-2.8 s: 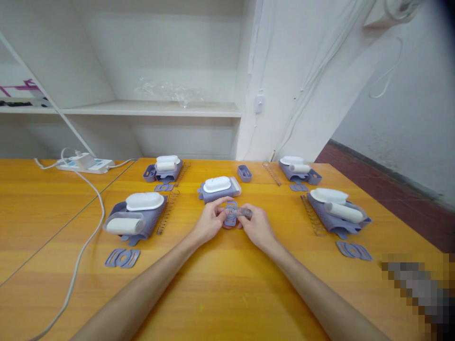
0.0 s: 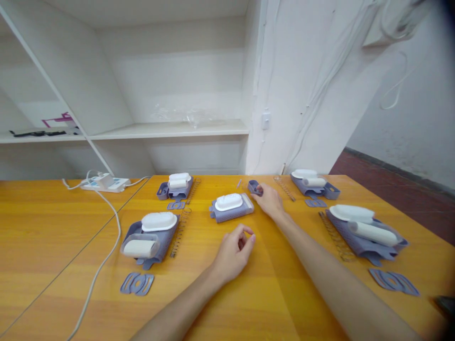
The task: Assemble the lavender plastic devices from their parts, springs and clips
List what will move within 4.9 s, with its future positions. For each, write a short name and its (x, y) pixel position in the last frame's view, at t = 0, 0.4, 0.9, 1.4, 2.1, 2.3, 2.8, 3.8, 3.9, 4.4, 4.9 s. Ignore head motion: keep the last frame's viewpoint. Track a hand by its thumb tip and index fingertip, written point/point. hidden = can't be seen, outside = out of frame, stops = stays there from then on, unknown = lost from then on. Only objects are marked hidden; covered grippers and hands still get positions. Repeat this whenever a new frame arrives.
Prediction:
lavender oval pusher plate: (240, 185) (265, 191) (286, 187) (310, 228) (306, 226) (306, 222) (304, 222) (300, 226) (300, 227) (286, 196) (243, 184)
wire coil spring: hidden hidden (281, 201) (291, 226) (285, 223) (284, 222) (282, 220) (278, 224) (277, 224) (265, 204) (227, 187)
lavender end cap: (255, 188) (263, 208) (244, 218) (245, 221) (245, 220) (245, 220) (250, 224) (249, 225) (249, 225) (242, 213) (208, 196)
left hand: (256, 237)/(255, 238) (244, 219)/(240, 213) (255, 234)/(244, 204) (254, 235)/(245, 205) (255, 236)/(244, 204) (255, 237)/(245, 204) (256, 240)/(248, 207) (258, 244)/(250, 210) (258, 245)/(251, 210) (253, 228)/(239, 200) (218, 206)/(206, 186)
right hand: (254, 193)/(256, 192) (264, 212)/(265, 216) (271, 211)/(260, 213) (260, 220)/(258, 222) (258, 222)/(255, 220) (257, 219)/(256, 223) (255, 217)/(257, 226) (255, 225)/(252, 225) (255, 225)/(252, 227) (255, 217)/(253, 202) (237, 215)/(242, 193)

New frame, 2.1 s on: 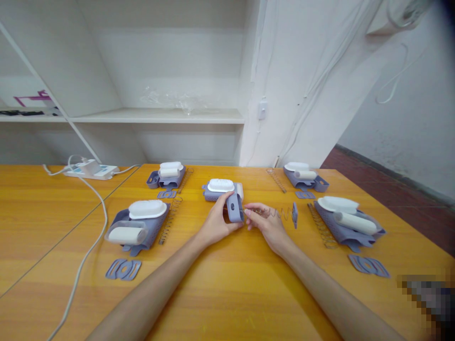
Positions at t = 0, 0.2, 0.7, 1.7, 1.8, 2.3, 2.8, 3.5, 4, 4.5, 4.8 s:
lavender oval pusher plate: (294, 215) (294, 211) (293, 211) (289, 215) (288, 215) (277, 186) (236, 174) (237, 191) hidden hidden hidden
wire coil spring: (274, 212) (273, 211) (272, 209) (267, 213) (267, 213) (256, 193) (219, 176) (220, 189) (224, 195) hidden hidden
lavender end cap: (235, 208) (235, 209) (239, 213) (239, 213) (239, 213) (232, 201) (199, 184) (199, 186) (208, 192) (218, 198) (220, 197)
lavender device with white brush attached: (223, 190) (223, 190) (223, 190) (223, 190) (223, 190) (223, 190) (226, 189) (261, 199) (254, 200) (248, 203) (249, 202)
left hand: (244, 225)/(235, 193) (244, 225)/(237, 194) (245, 228)/(239, 196) (247, 232)/(241, 199) (247, 232)/(241, 199) (242, 216)/(231, 189) (209, 195)/(198, 175) (206, 200)/(201, 177) (210, 204)/(213, 179) (230, 217)/(223, 186) (227, 198)/(222, 187)
right hand: (248, 210)/(245, 209) (247, 208)/(247, 211) (245, 206)/(247, 215) (245, 213)/(242, 214) (245, 213)/(242, 215) (245, 206)/(244, 192) (228, 205)/(235, 183) (261, 214)/(269, 191) (257, 213)/(265, 190) (252, 217)/(258, 191) (253, 216)/(258, 190)

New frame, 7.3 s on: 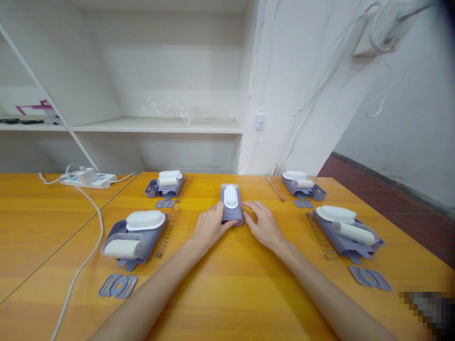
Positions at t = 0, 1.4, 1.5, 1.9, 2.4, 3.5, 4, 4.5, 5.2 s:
lavender device with white brush attached: (232, 205) (229, 187) stops
white roller: (355, 234) (355, 234) (355, 234) hidden hidden (346, 215) (299, 236) (238, 261) (215, 251)
clear plastic roller cover: (357, 231) (357, 231) (357, 231) (357, 231) (357, 231) (357, 231) (357, 231) (357, 231) (217, 253)
white oval brush piece: (336, 214) (336, 214) (336, 214) (336, 214) (336, 214) (336, 214) (336, 214) (336, 214) (309, 210)
left hand: (237, 221)/(226, 213) (212, 304)/(209, 313) (211, 302)/(208, 311) (212, 301)/(209, 309) (212, 301)/(208, 310) (211, 301)/(207, 310) (212, 302)/(208, 309) (211, 295)/(221, 278) (207, 275)/(218, 266)
right hand: (247, 213)/(242, 205) (267, 285)/(254, 267) (268, 285)/(254, 267) (312, 215)/(321, 192) (325, 215)/(323, 204) (339, 212)/(341, 211) (258, 242)/(254, 240) (259, 231)/(249, 216) (303, 212)/(304, 199)

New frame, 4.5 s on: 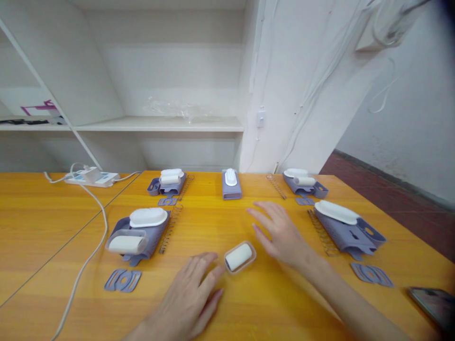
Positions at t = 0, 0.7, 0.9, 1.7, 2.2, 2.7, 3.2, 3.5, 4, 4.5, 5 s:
white roller: (240, 257) (216, 247) (205, 237) (196, 227) (196, 227) (196, 227) (196, 227) (196, 227) (196, 227) (212, 220) (238, 209)
clear plastic roller cover: (240, 260) (219, 249) (207, 240) (196, 230) (196, 230) (196, 230) (196, 230) (196, 230) (196, 230) (212, 221) (236, 207)
white oval brush piece: (337, 212) (310, 207) (267, 222) (239, 244) (243, 233) (263, 245) (263, 247) (291, 220) stops
lavender housing with keyhole slots: (345, 234) (345, 234) (345, 234) (310, 206) (300, 199) (228, 209) (225, 213) (224, 210) (233, 213) stops
left hand: (213, 289)/(223, 272) (209, 269)/(220, 261) (200, 257)/(207, 254) (238, 266)/(240, 242) (249, 251)/(248, 234) (265, 261)/(269, 242) (262, 255)/(260, 241) (248, 236)/(249, 217) (242, 236)/(246, 213) (214, 220)/(208, 213) (235, 201)/(220, 203)
right hand: (260, 227)/(250, 213) (304, 209)/(306, 196) (261, 222)/(265, 210) unknown

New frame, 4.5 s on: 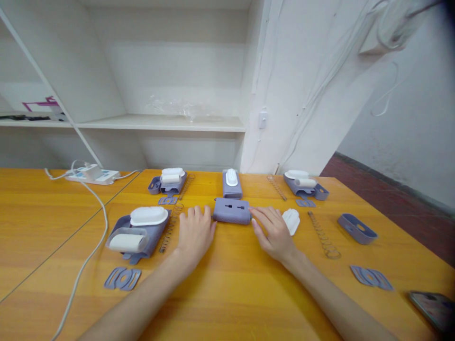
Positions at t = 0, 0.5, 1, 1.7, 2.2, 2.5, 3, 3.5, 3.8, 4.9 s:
white roller: (213, 221) (240, 210) (238, 237) (263, 235) (274, 229) (274, 227) (274, 218) (264, 212) (256, 215) (250, 218)
clear plastic roller cover: (212, 222) (238, 208) (242, 214) (217, 222) (195, 229) stops
lavender housing with keyhole slots: (232, 211) (232, 211) (232, 211) (235, 212) (252, 227) (251, 233) (254, 239) (241, 220) (239, 216) (236, 217)
left hand: (214, 221)/(208, 213) (237, 202)/(221, 203) (232, 203)/(223, 205) (227, 225)/(227, 204) (251, 262)/(266, 248) (252, 268)/(275, 264) (253, 254)/(259, 229) (243, 234)/(240, 216) (238, 229)/(242, 208) (234, 229)/(238, 206)
right hand: (254, 223)/(249, 211) (253, 212)/(233, 217) (239, 223)/(232, 219) (252, 220)/(253, 209) (268, 212)/(268, 199) (266, 214)/(267, 201) (273, 207)/(275, 197) (260, 206)/(265, 200) (253, 206)/(254, 203) (245, 230)/(248, 206)

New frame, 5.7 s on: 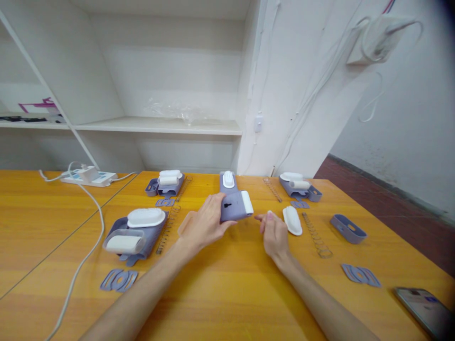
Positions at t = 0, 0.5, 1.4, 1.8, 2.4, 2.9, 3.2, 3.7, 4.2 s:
white roller: (247, 203) (246, 216) (247, 216) (247, 215) (252, 212) (253, 214) (252, 213) (248, 222) (252, 225)
clear plastic roller cover: (187, 224) (187, 224) (241, 213) (261, 208) (256, 212) (254, 214) (253, 214) (249, 222) (254, 225)
lavender housing with keyhole slots: (232, 207) (233, 218) (228, 216) (233, 217) (234, 213) (235, 216) (235, 217) (232, 223) (235, 225)
left hand: (235, 222)/(230, 197) (233, 230)/(231, 202) (241, 211)/(236, 199) (235, 233)/(230, 201) (236, 229)/(232, 199) (236, 231)/(232, 203) (236, 232)/(233, 204) (233, 241)/(230, 213) (233, 240)/(231, 209)
right hand: (267, 214)/(256, 224) (264, 217)/(261, 232) (248, 212)/(246, 200) (264, 205)/(265, 200) (259, 209)/(257, 199) (248, 213)/(251, 202) (247, 212)/(250, 199) (274, 208)/(281, 203) unknown

